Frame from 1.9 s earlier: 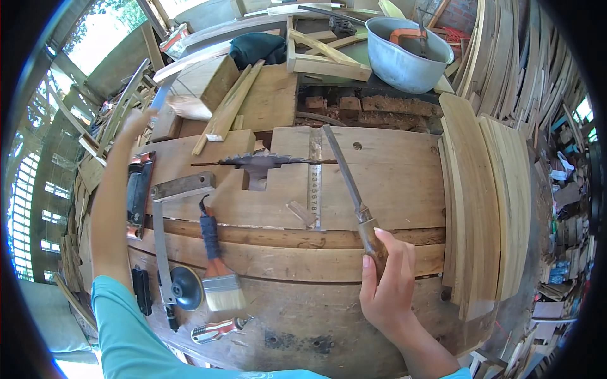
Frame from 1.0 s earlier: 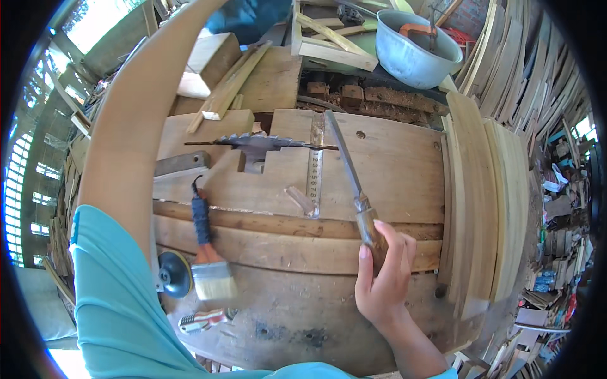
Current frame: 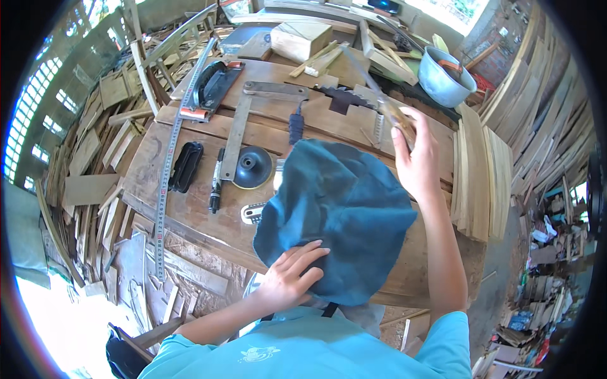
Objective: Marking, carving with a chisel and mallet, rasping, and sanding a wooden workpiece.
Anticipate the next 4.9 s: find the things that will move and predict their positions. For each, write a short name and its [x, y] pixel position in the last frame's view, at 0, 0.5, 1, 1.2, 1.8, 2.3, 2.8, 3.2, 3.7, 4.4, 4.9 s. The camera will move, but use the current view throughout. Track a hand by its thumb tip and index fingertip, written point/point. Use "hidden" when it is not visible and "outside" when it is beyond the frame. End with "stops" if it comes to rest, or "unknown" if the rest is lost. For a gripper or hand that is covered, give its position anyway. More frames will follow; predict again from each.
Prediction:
wooden-handled metal file: [381, 98] [264, 90] [251, 88] [269, 115] stops
dark teal cloth: [337, 218] [336, 231] [337, 224] [333, 224] [322, 223] [407, 255] [354, 252] stops
flag-patterned screwdriver: [254, 213] [254, 213] [254, 213] [254, 213] [254, 213] [254, 213] [254, 213] [254, 213] [301, 195] [294, 204] [299, 209]
left hand: [308, 289]/[313, 277] [315, 293]/[319, 273] [314, 293]/[321, 275] [307, 293]/[317, 276] [288, 283]/[304, 271] [302, 289]/[329, 294] [297, 255]/[293, 246] [290, 214]/[291, 195] [308, 201]/[305, 188] [304, 209]/[298, 197] [308, 214]/[302, 201]
right hand: [397, 127]/[405, 110] [278, 111]/[276, 99] [216, 124]/[233, 114] [287, 125]/[295, 105] [371, 183]/[375, 172] [505, 234]/[501, 235] [422, 200]/[428, 190] [413, 199]/[420, 188] [326, 206]/[327, 176] [328, 190]/[332, 185] [332, 196]/[326, 190]

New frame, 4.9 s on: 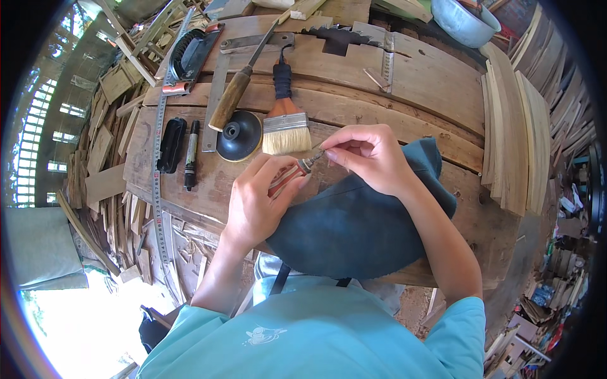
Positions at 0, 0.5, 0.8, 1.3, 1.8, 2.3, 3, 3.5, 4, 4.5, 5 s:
dark teal cloth: [358, 223] [358, 223] [358, 223] [358, 223] [358, 223] [358, 223] [350, 221] [375, 216] [364, 208] [373, 202] [390, 231]
flag-patterned screwdriver: [290, 174] [292, 179] [298, 184] [295, 185] [137, 112] [149, 98] [146, 110] stops
left hand: [301, 180]/[293, 164] [305, 187]/[296, 166] [308, 191]/[299, 170] [302, 192]/[293, 169] [147, 112]/[142, 115] [160, 96]/[152, 100] [135, 113]/[125, 105] [321, 221]/[313, 192] [298, 211]/[288, 203] [284, 208]/[277, 201] [227, 258]/[209, 237]
right hand: [329, 154]/[322, 148] [329, 165]/[326, 160] [331, 169]/[328, 166] [329, 176]/[320, 149] [326, 160]/[318, 140] [328, 158]/[322, 145] [364, 218]/[357, 173] [430, 197]/[444, 161] [438, 199]/[447, 177] [450, 175]/[449, 151] [537, 219]/[533, 208]

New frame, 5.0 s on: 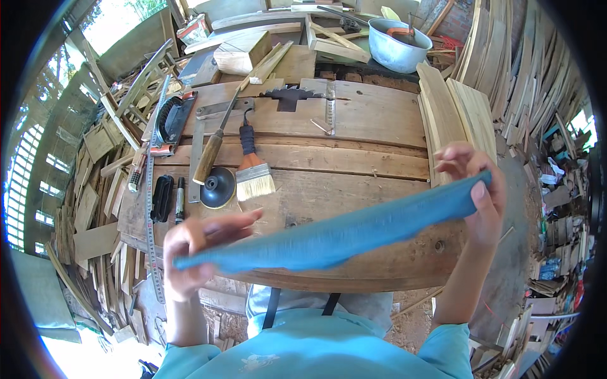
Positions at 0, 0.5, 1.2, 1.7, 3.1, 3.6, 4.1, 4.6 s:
dark teal cloth: [337, 235] [321, 187] [360, 238] [456, 237] [421, 190] [344, 117] [328, 47] [360, 97]
curved wooden plank: [443, 114] [443, 114] [443, 114] [443, 114] [348, 194] [310, 133] [279, 40] [299, 59]
left hand: [217, 264]/[202, 253] [327, 240]/[302, 238] [371, 276]/[351, 275] [446, 182]/[430, 161] [283, 224]/[294, 201] [219, 131]/[236, 93] outside outside
right hand: [459, 187]/[458, 182] [333, 232]/[339, 227] [420, 263]/[364, 244] [457, 265]/[461, 247] [433, 229]/[444, 187] [341, 149]/[348, 98] [332, 57]/[338, 71] [360, 105]/[368, 82]

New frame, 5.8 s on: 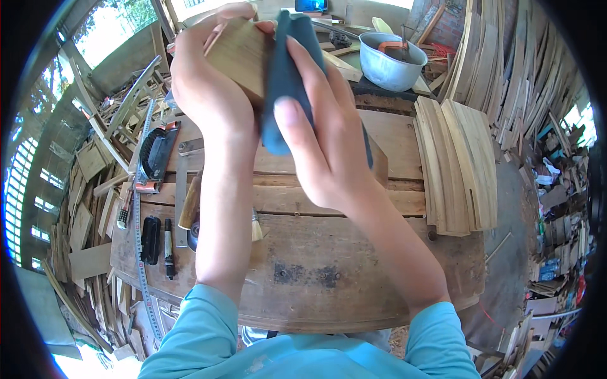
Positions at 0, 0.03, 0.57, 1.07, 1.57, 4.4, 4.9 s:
dark teal cloth: [292, 85] [303, 89] [326, 114] [313, 99] [282, 91] [378, 179] [368, 179]
curved wooden plank: [256, 76] [262, 77] [272, 80] [254, 74] [235, 72] hidden [275, 93]
left hand: [189, 31]/[236, 6] [194, 29]/[240, 6] [174, 29]/[218, 3] [179, 24]/[213, 4] [162, 32]/[189, 13] unknown
right hand: [276, 114]/[300, 51] [285, 118]/[307, 54] [334, 121]/[328, 92] [325, 101]/[318, 81] [287, 101]/[283, 83] [361, 209]/[352, 186] [362, 205]/[353, 183]

